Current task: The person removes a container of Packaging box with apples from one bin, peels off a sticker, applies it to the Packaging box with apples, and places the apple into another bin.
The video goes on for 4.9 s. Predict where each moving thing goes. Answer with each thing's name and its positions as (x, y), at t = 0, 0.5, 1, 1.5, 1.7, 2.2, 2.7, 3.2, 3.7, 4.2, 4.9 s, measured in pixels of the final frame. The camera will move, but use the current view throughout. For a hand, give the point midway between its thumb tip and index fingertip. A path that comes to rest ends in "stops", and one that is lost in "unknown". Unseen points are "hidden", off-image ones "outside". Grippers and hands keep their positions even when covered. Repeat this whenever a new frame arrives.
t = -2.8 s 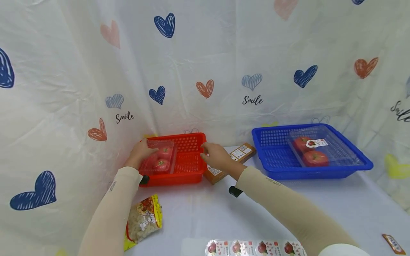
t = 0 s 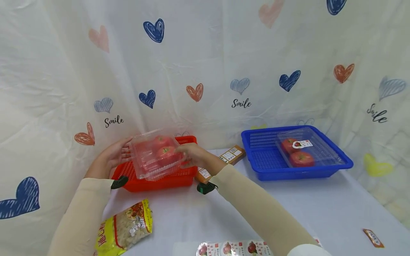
clear plastic box with two apples: (158, 154) (157, 165) (165, 173) (174, 180) (177, 184) (191, 194) (205, 201) (213, 205) (223, 209) (226, 207) (227, 201)
left hand: (137, 140) (138, 144) (143, 156) (149, 164) (152, 170) (163, 185) (175, 195) (185, 201) (193, 216) (197, 219) (200, 213)
right hand: (179, 151) (181, 158) (194, 168) (205, 171) (211, 174) (227, 176) (240, 180) (251, 182) (256, 184) stops

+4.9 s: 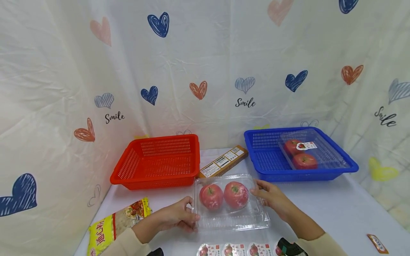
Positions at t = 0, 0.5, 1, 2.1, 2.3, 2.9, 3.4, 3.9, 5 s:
strip of apple stickers: (246, 250) (246, 250) (246, 250) (246, 250) (246, 250) (246, 250) (245, 245) (245, 249) (233, 243)
single apple label sticker: (209, 250) (209, 250) (209, 250) (209, 250) (209, 250) (209, 250) (207, 251) (212, 254) (216, 233)
left hand: (202, 214) (204, 209) (206, 208) (205, 216) (206, 227) (202, 253) (199, 253) (204, 255) (221, 233)
right hand: (259, 185) (258, 183) (258, 183) (262, 187) (261, 190) (261, 190) (258, 190) (246, 205) (224, 245)

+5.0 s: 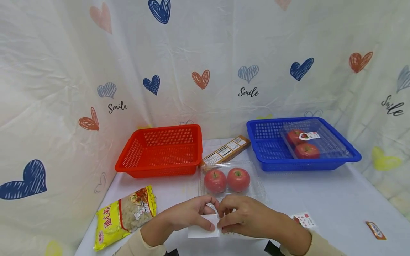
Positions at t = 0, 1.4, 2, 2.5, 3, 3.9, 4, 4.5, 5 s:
strip of apple stickers: (234, 229) (243, 234) (245, 234) stops
single apple label sticker: (218, 220) (237, 220) (239, 202) (231, 193) (230, 187) (229, 178) stops
left hand: (222, 220) (209, 232) (209, 233) (203, 201) (204, 189) stops
right hand: (226, 231) (240, 223) (242, 204) (243, 191) unknown

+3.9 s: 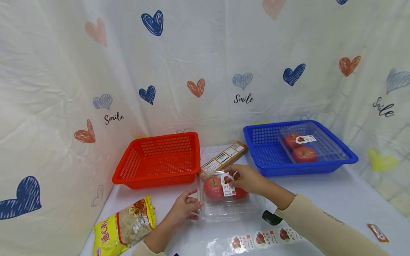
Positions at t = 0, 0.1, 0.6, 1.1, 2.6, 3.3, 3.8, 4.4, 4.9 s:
left hand: (205, 197) (205, 197) (205, 197) (205, 198) (204, 197) (204, 196) (205, 197) (204, 198) (207, 213)
right hand: (232, 179) (232, 180) (233, 182) (233, 184) (237, 193) (247, 190) (242, 184) (238, 174) (242, 176)

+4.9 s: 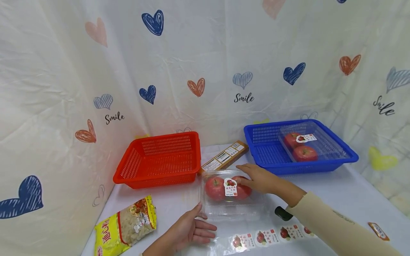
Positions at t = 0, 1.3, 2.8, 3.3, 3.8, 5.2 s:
clear plastic box with two apples: (231, 193) (239, 192) (243, 153) (244, 153) (243, 147) (268, 135)
single apple label sticker: (231, 188) (236, 184) (236, 145) (239, 145) (238, 139) (263, 124)
left hand: (208, 212) (222, 190) (225, 154) (227, 153) (227, 148) (254, 131)
right hand: (242, 175) (260, 188) (335, 139) (332, 139) (330, 137) unknown

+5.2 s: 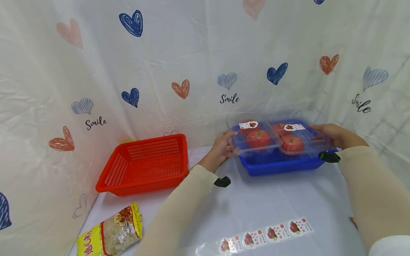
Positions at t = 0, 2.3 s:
clear plastic box with two apples: (253, 136) (261, 143)
single apple label sticker: (249, 124) (258, 138)
left hand: (240, 131) (247, 143)

